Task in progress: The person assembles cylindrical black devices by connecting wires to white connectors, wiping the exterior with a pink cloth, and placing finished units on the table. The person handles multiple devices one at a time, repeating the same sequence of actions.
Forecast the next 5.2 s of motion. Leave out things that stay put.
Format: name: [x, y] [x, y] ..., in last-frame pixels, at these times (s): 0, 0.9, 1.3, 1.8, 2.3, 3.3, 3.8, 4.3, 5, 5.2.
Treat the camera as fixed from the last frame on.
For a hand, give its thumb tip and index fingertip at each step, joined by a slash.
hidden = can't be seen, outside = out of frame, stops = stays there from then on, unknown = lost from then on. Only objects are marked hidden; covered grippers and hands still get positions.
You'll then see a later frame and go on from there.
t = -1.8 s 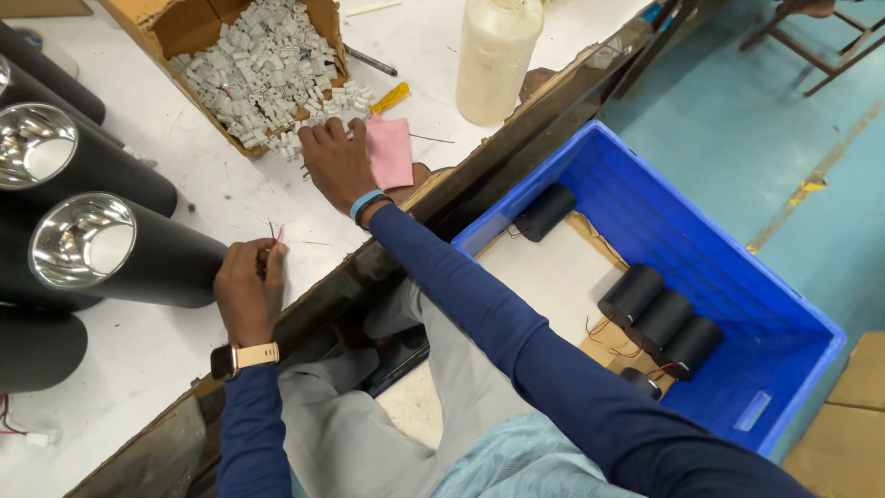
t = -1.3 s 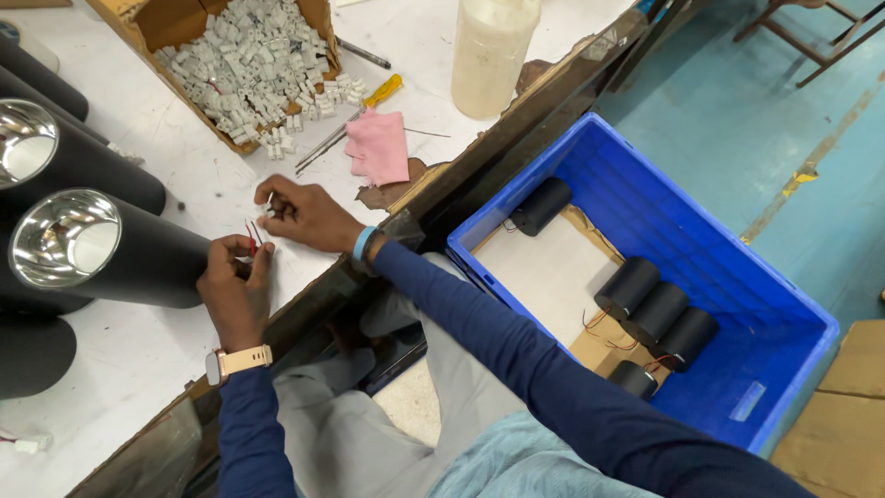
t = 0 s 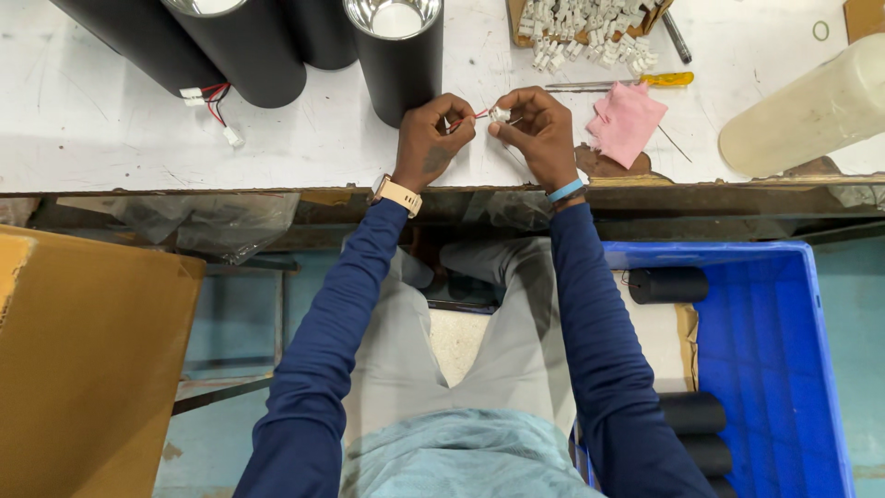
small white wire connector: [498, 113] [494, 119] [494, 119] [501, 112] [495, 114] [489, 115] [490, 114] [481, 119] [424, 154] [424, 154]
left hand: [471, 119]/[468, 118] [474, 123]/[469, 123] [477, 124]/[472, 122] [473, 125]/[468, 125] [477, 130]/[471, 128] [478, 129]/[473, 128] [478, 130]/[469, 129] [486, 134]/[466, 135] [410, 92]/[395, 80] [383, 98]/[369, 102]
right hand: [492, 123]/[502, 100] [491, 128]/[498, 108] [490, 129]/[497, 109] [504, 118]/[508, 101] [500, 123]/[520, 106] [496, 120]/[510, 108] [495, 127]/[503, 98] [492, 132]/[490, 109] [504, 114]/[503, 95] [504, 115]/[502, 97]

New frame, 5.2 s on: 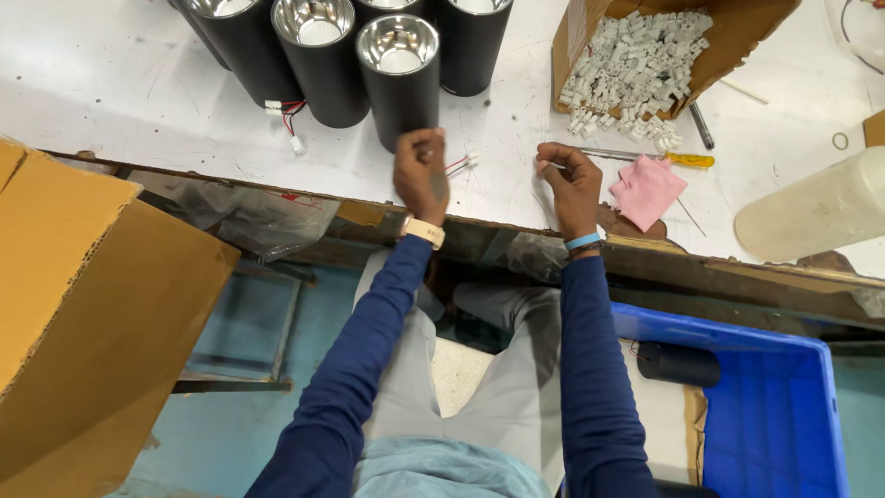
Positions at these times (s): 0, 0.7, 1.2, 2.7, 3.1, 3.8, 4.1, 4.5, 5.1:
black cylindrical lamp: [401, 80] [391, 97] hidden [384, 82] stops
black cylindrical lamp: [678, 364] [678, 364] [678, 364] [635, 276] [540, 201] [545, 177] stops
pink cloth: [647, 191] [647, 191] [647, 191] [647, 191] [647, 191] [644, 202] [725, 190] [787, 186] outside
translucent plastic bottle: [813, 208] [813, 208] [813, 208] [813, 208] [813, 208] [813, 208] [813, 208] [813, 208] [800, 223]
left hand: [440, 136]/[428, 139] [367, 99]/[370, 105] [481, 138]/[479, 154] [539, 217]/[555, 160] [529, 231]/[521, 159] [532, 209]/[513, 144] [537, 210]/[520, 144] stops
right hand: [542, 166]/[543, 151] [559, 198]/[558, 187] [651, 375]/[674, 379] [669, 325]/[685, 285] [585, 181]/[585, 166] [627, 213]/[681, 205] [721, 192]/[719, 180] unknown

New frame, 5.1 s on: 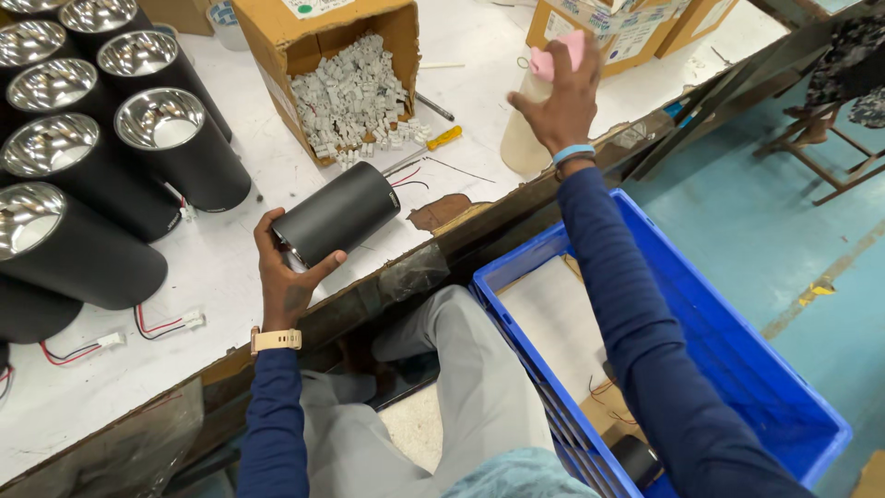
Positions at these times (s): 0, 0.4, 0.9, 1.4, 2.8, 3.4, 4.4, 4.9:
black cylindrical lamp: [336, 214] [337, 214] [349, 213] [341, 221] [350, 199] [333, 202] [333, 218] [325, 215]
pink cloth: [556, 55] [561, 64] [567, 74] hidden [288, 234] [253, 247] [308, 199] [335, 171]
translucent plastic bottle: [534, 122] [566, 77] [527, 128] hidden [514, 119] stops
left hand: [344, 253]/[282, 207] [346, 251]/[284, 208] [357, 263]/[291, 201] [350, 266]/[288, 216] [344, 243]/[251, 206] [332, 251]/[255, 219] [338, 262]/[234, 220] [331, 257]/[234, 219]
right hand: [516, 94]/[553, 51] [599, 101]/[569, 86] [526, 95]/[570, 61] unknown

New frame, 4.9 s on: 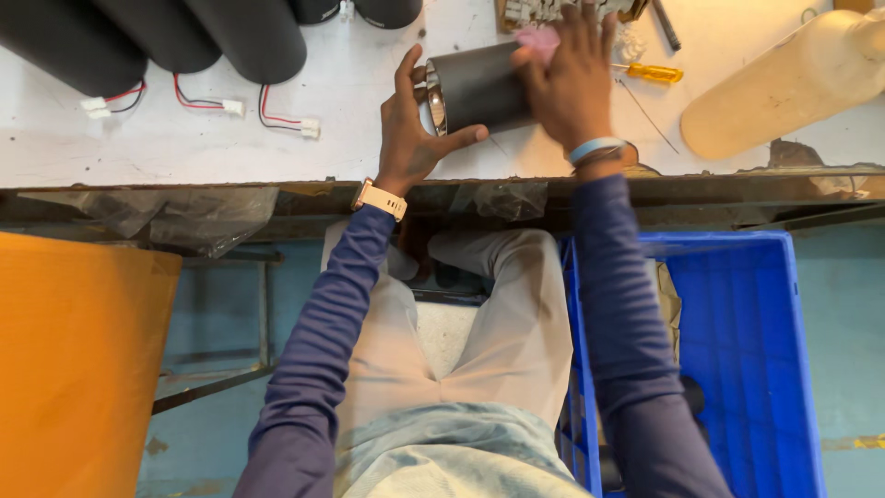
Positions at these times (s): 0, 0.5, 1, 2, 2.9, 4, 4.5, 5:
black cylindrical lamp: [498, 89] [503, 83] [493, 80] [412, 82] [386, 72] stops
pink cloth: [542, 44] [550, 34] [499, 27] [635, 110] stops
small white wire connector: hidden hidden hidden hidden hidden [476, 95] [457, 120] [455, 123]
left hand: [486, 136]/[420, 40] [486, 142]/[410, 35] [472, 132]/[420, 39] [362, 94]/outside [460, 120]/[461, 98] [433, 127]/[438, 113] [435, 130]/[434, 124] [425, 139]/[427, 130]
right hand: [519, 56]/[544, 22] [518, 46]/[545, 17] [470, 47]/[495, 21] [528, 111]/[550, 75] [496, 86]/[499, 87] [483, 105]/[476, 81] [458, 124]/[450, 106] [448, 134]/[444, 122]

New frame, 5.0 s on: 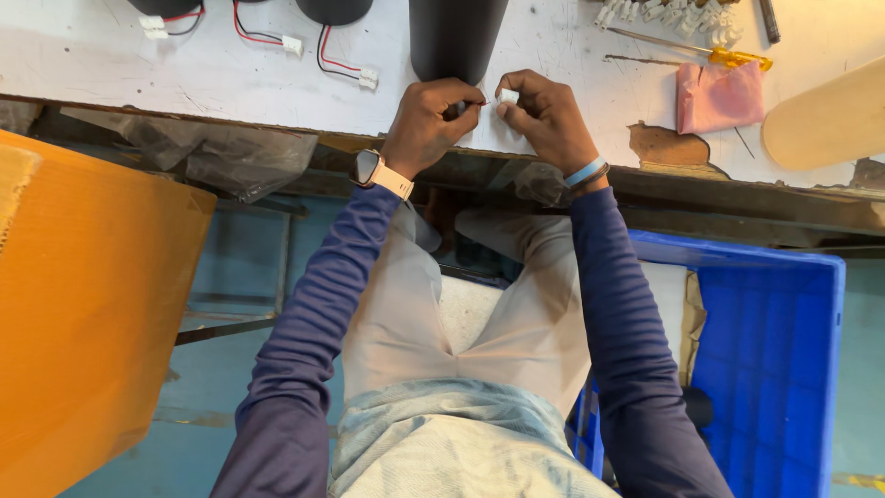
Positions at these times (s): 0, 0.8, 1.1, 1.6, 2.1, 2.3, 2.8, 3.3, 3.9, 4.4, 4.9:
black cylindrical lamp: [455, 37] [455, 37] [455, 37] [455, 37] [455, 37] [455, 37] [455, 37] outside outside hidden hidden
small white wire connector: [507, 97] [494, 99] [499, 93] [495, 99] [497, 97] [490, 84] [475, 96] [457, 46] hidden hidden hidden
left hand: [476, 109]/[479, 100] [477, 107]/[476, 98] [475, 101]/[476, 94] [483, 106]/[481, 101] [483, 104]/[479, 98] [470, 95]/[471, 90] [449, 78]/[420, 35] [459, 27]/outside [478, 55]/outside unknown
right hand: [499, 108]/[496, 95] [492, 109]/[489, 93] [496, 99]/[496, 86] [500, 100]/[495, 92] [491, 102]/[492, 91] [513, 79]/[508, 72] [529, 74]/[523, 74] [532, 88]/[526, 88] [650, 205]/[643, 197] [674, 401]/[699, 427] [692, 369]/[679, 376]

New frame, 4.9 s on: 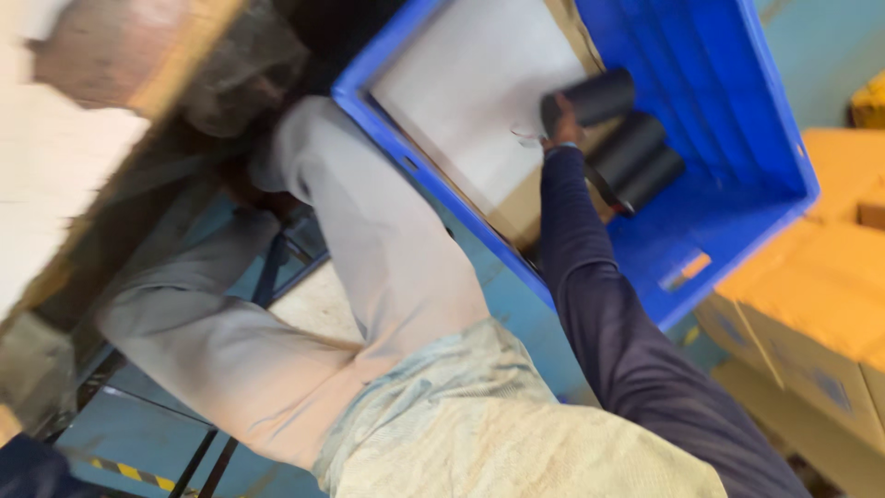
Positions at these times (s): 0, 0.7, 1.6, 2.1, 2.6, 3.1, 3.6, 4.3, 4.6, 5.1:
black cylindrical lamp: [589, 101] [350, 164] outside outside outside outside outside outside outside outside
left hand: [22, 262]/[8, 259] outside [53, 277]/outside [35, 260]/outside [4, 254]/outside [46, 248]/outside [68, 246]/outside [8, 240]/outside outside [22, 255]/outside
right hand: [556, 94]/[559, 103] [450, 214]/[420, 101] [133, 2]/outside outside outside outside outside outside outside outside

